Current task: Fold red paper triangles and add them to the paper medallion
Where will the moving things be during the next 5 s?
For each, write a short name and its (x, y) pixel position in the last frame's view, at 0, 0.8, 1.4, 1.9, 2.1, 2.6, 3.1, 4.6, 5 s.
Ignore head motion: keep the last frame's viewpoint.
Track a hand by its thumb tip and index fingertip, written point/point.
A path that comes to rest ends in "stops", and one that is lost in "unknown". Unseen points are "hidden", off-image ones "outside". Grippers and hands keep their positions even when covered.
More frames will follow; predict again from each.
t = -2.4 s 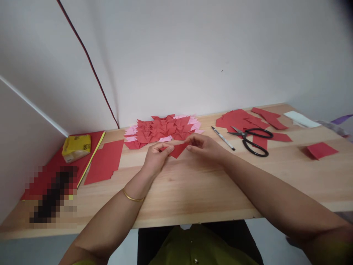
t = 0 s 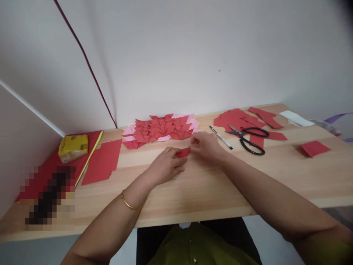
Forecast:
folded red paper triangle: (183, 153) (182, 154) (183, 153) (184, 156) (184, 156) (183, 154) (182, 154) (189, 157) (189, 157)
left hand: (184, 169)/(189, 161) (183, 169)/(189, 161) (183, 169)/(188, 161) (181, 159)/(187, 153) (181, 155)/(187, 151) (177, 155)/(180, 155) (171, 152)/(172, 154) (183, 164)/(183, 164) (183, 164)/(184, 164)
right hand: (193, 146)/(194, 146) (191, 149)/(192, 151) (193, 150)/(192, 151) (189, 151)/(189, 151) (189, 151)/(190, 150) (190, 152)/(189, 150) (189, 152)/(190, 150) (195, 143)/(198, 142) (194, 144)/(197, 142)

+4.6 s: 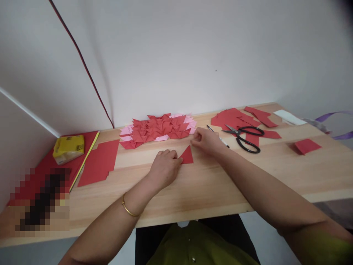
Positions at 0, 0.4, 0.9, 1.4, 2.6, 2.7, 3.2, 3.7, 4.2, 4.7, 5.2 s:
folded red paper triangle: (187, 156) (187, 156) (187, 156) (187, 156) (178, 155) (179, 155) (175, 155) (178, 157) (179, 158) stops
left hand: (181, 163)/(181, 164) (181, 163)/(182, 164) (181, 164)/(182, 163) (181, 165)/(181, 164) (174, 158)/(177, 155) (175, 158)/(178, 156) (168, 157)/(168, 158) (170, 154)/(170, 156) (172, 155)/(179, 154) (167, 161)/(173, 159) (166, 163)/(171, 162)
right hand: (193, 142)/(196, 141) (192, 144)/(195, 142) (193, 144)/(196, 142) (190, 145)/(194, 144) (186, 152)/(184, 151) stops

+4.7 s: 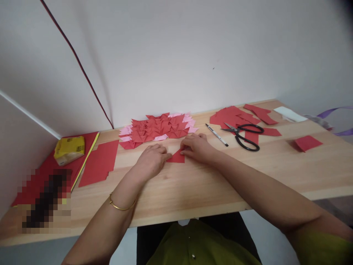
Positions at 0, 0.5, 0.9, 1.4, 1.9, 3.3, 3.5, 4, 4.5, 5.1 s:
folded red paper triangle: (178, 157) (180, 156) (180, 156) (181, 153) (176, 153) (183, 151) (181, 150) (179, 151) (174, 146) (174, 144)
left hand: (166, 160)/(172, 159) (165, 163)/(170, 162) (163, 164)/(169, 165) (170, 160)/(174, 158) (170, 161)/(175, 158) (173, 157)/(175, 146) (172, 153)/(171, 140) (174, 151)/(177, 154) (164, 142)/(163, 147) (176, 151)/(176, 146)
right hand: (182, 152)/(184, 151) (183, 151)/(184, 149) (184, 150)/(185, 149) (186, 148)/(188, 147) (182, 154)/(177, 157) (189, 153)/(190, 147) (189, 150)/(189, 148) (180, 151)/(180, 153) (185, 143)/(183, 146) (180, 149)/(177, 147)

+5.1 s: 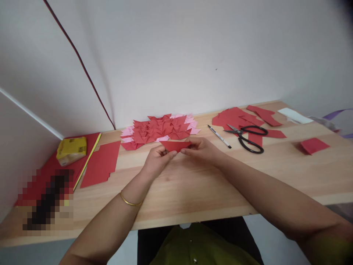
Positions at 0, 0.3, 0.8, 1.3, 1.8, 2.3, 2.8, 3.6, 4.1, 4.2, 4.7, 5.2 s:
folded red paper triangle: (175, 146) (171, 147) (172, 145) (173, 148) (176, 146) (177, 146) (180, 153) (176, 148) (176, 147) (176, 147) (178, 150) (176, 147)
left hand: (177, 152)/(178, 147) (179, 153)/(179, 148) (176, 152)/(177, 147) (179, 155)/(179, 154) (164, 143)/(166, 149) (170, 147)/(171, 146) (179, 154)/(180, 155) (169, 147)/(168, 149) (166, 144)/(165, 149) (163, 142)/(165, 148) (174, 151)/(179, 147) (162, 149)/(164, 150)
right hand: (182, 151)/(179, 149) (184, 147)/(185, 148) (186, 142)/(187, 147) (184, 145)/(185, 148) (188, 141)/(190, 146) (185, 146)/(183, 140) (184, 153)/(182, 154) (187, 143)/(186, 142) (187, 142)/(189, 145) (187, 142)/(189, 144) (182, 150)/(181, 152) (187, 143)/(188, 145)

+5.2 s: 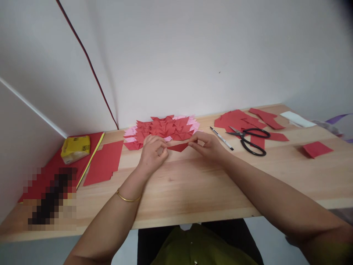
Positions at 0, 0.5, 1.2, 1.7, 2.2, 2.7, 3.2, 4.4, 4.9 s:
left hand: (166, 149)/(167, 151) (160, 142)/(162, 143) (181, 153)/(180, 153) (179, 153)/(176, 157) (176, 150)/(174, 149) (169, 145)/(168, 145) (176, 149)/(175, 148) (173, 146)/(172, 149) (166, 141)/(168, 148)
right hand: (190, 144)/(191, 146) (191, 142)/(193, 144) (182, 152)/(181, 151) (191, 140)/(191, 141) (185, 150)/(184, 148) (187, 145)/(188, 146) (187, 148)/(184, 148) (189, 147)/(186, 149) (189, 147)/(188, 148)

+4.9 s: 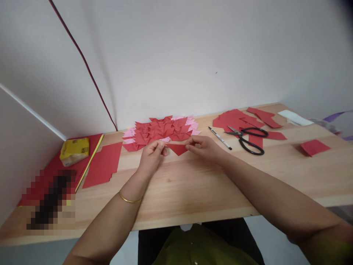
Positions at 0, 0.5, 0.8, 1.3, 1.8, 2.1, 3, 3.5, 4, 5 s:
folded red paper triangle: (178, 149) (179, 152) (180, 154) (172, 146) (173, 148) (179, 149) (183, 153) (177, 154) (182, 156) (180, 157)
left hand: (165, 142)/(167, 148) (177, 151)/(176, 152) (177, 153)/(177, 155) (165, 144)/(163, 146) (178, 155)/(178, 151) (180, 156)/(178, 159) (177, 153)/(175, 157) (174, 150)/(174, 152) (178, 156)/(180, 158) (178, 154)/(179, 156)
right hand: (187, 147)/(187, 148) (186, 152)/(182, 151) (187, 153)/(185, 154) (191, 143)/(190, 141) (184, 150)/(185, 153) (182, 155)/(183, 157) (190, 137)/(190, 140) (183, 152)/(185, 153) (183, 151)/(184, 154) (183, 155)/(184, 157)

